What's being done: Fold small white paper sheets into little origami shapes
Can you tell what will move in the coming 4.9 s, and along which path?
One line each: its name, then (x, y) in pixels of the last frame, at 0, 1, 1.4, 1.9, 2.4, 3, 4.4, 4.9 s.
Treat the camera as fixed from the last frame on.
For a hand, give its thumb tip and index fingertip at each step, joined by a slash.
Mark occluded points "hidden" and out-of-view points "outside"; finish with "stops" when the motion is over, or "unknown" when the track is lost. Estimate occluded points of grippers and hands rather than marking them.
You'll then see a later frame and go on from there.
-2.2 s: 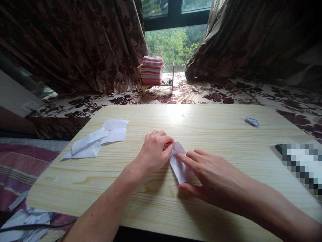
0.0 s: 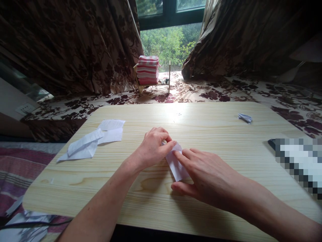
left hand: (175, 142)/(173, 149) (167, 146)/(172, 150) (170, 146)/(175, 148) (169, 148)/(172, 149) (169, 147)/(173, 145) (168, 144)/(171, 147) (171, 143)/(174, 146) (172, 150)/(173, 154)
right hand: (176, 185)/(176, 163) (180, 152)/(181, 153) (179, 146)/(180, 147) (177, 145)/(176, 150) (181, 147)/(183, 153) (181, 148)/(183, 153) (181, 149)/(179, 150) (180, 148)/(178, 150)

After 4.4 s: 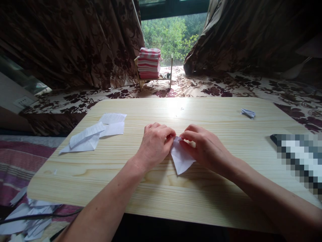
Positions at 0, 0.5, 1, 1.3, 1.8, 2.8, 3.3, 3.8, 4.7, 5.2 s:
left hand: (173, 137)/(176, 139) (175, 143)/(175, 148) (173, 146)/(173, 150) (174, 146)/(174, 149) (173, 146)/(173, 150) (176, 148)/(178, 150) (175, 150)/(180, 150) (179, 153)/(182, 155) (178, 152)/(183, 153) (177, 149)/(186, 149)
right hand: (183, 142)/(181, 144) (182, 142)/(180, 144) (180, 143)/(177, 144) (180, 141)/(180, 145) (182, 138)/(182, 141) (187, 144)/(188, 148) (189, 142)/(190, 147) (188, 144)/(190, 149) (188, 142)/(190, 149) (191, 142)/(189, 145)

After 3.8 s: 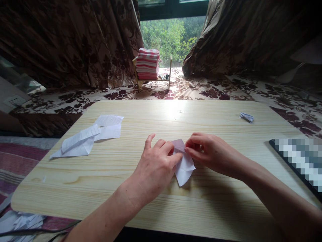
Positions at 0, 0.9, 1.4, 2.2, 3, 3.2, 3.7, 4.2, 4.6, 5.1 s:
left hand: (178, 159)/(181, 160) (177, 158)/(182, 159) (176, 155)/(185, 155) (178, 160)/(184, 157) (178, 164)/(177, 155) (178, 162)/(177, 155) (178, 163)/(177, 153) (178, 138)/(180, 138) (171, 139)/(173, 143) (170, 137)/(174, 141)
right hand: (187, 149)/(189, 155) (187, 147)/(189, 154) (191, 147)/(188, 150) (189, 145)/(189, 151) (187, 150)/(181, 152) (187, 151)/(182, 152) (188, 150)/(191, 155) (188, 150)/(193, 156) (190, 161)/(188, 166) (193, 165)/(183, 167)

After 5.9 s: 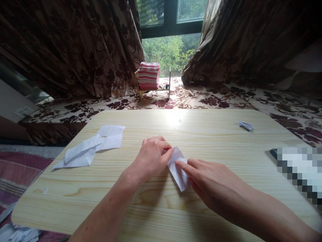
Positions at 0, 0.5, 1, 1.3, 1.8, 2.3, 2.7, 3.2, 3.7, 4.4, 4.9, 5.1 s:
folded white origami paper: (179, 169) (184, 167) (182, 169) (182, 169) (186, 169) stops
left hand: (172, 149)/(173, 159) (169, 153)/(174, 157) (170, 150)/(173, 151) (172, 149)/(173, 141) (182, 170)/(182, 172) (180, 170)/(182, 175) (186, 180)/(182, 172) (185, 179)/(179, 169) (185, 180)/(180, 166) (185, 180)/(184, 171) stops
right hand: (192, 179)/(182, 180) (190, 159)/(184, 152) (188, 162)/(187, 164) (188, 157)/(189, 163) (188, 155)/(189, 161) (190, 154)/(192, 161) (192, 156)/(194, 163) (190, 160)/(191, 164) (191, 161)/(190, 164) (199, 164)/(189, 162) (200, 163)/(190, 161) (200, 163)/(190, 160)

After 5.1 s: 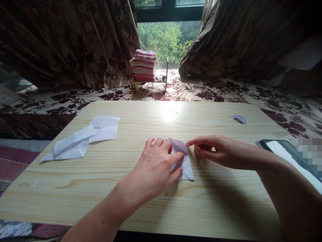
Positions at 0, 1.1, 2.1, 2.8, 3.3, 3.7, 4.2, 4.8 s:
left hand: (181, 169)/(181, 162) (181, 166)/(184, 157) (177, 141)/(178, 144) (176, 143)/(177, 148) (173, 142)/(174, 145) (168, 132)/(172, 134) (169, 138)/(172, 134) (171, 138)/(175, 140)
right hand: (196, 152)/(186, 150) (196, 155)/(185, 151) (188, 151)/(187, 153) (185, 151)/(183, 154) (186, 150)/(187, 154) (187, 149)/(186, 152) (187, 147)/(185, 150) (191, 145)/(186, 140)

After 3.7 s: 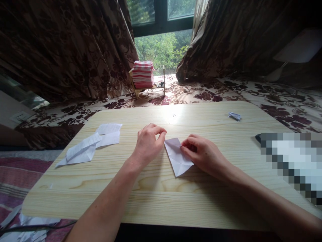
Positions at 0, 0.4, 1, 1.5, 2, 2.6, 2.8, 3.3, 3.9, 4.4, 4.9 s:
folded white origami paper: (178, 157) (179, 154) (182, 153) (180, 146) (186, 144) (183, 150) (182, 153) (182, 155) (180, 155) stops
left hand: (165, 133)/(168, 135) (166, 139)/(169, 135) (168, 139)/(172, 141) (169, 131)/(172, 133) (181, 138)/(182, 135) (172, 136)/(176, 139) (172, 139)/(174, 142) (173, 142)/(176, 144) (175, 140)/(176, 143) (175, 142)/(177, 144) (177, 141)/(177, 143)
right hand: (184, 148)/(183, 151) (183, 146)/(182, 149) (186, 144)/(182, 140) (185, 147)/(185, 139) (187, 137)/(186, 139) (186, 140)/(186, 143) (186, 144)/(184, 146) (184, 145)/(184, 145) (181, 147)/(181, 149) (182, 146)/(182, 149) (183, 146)/(184, 149)

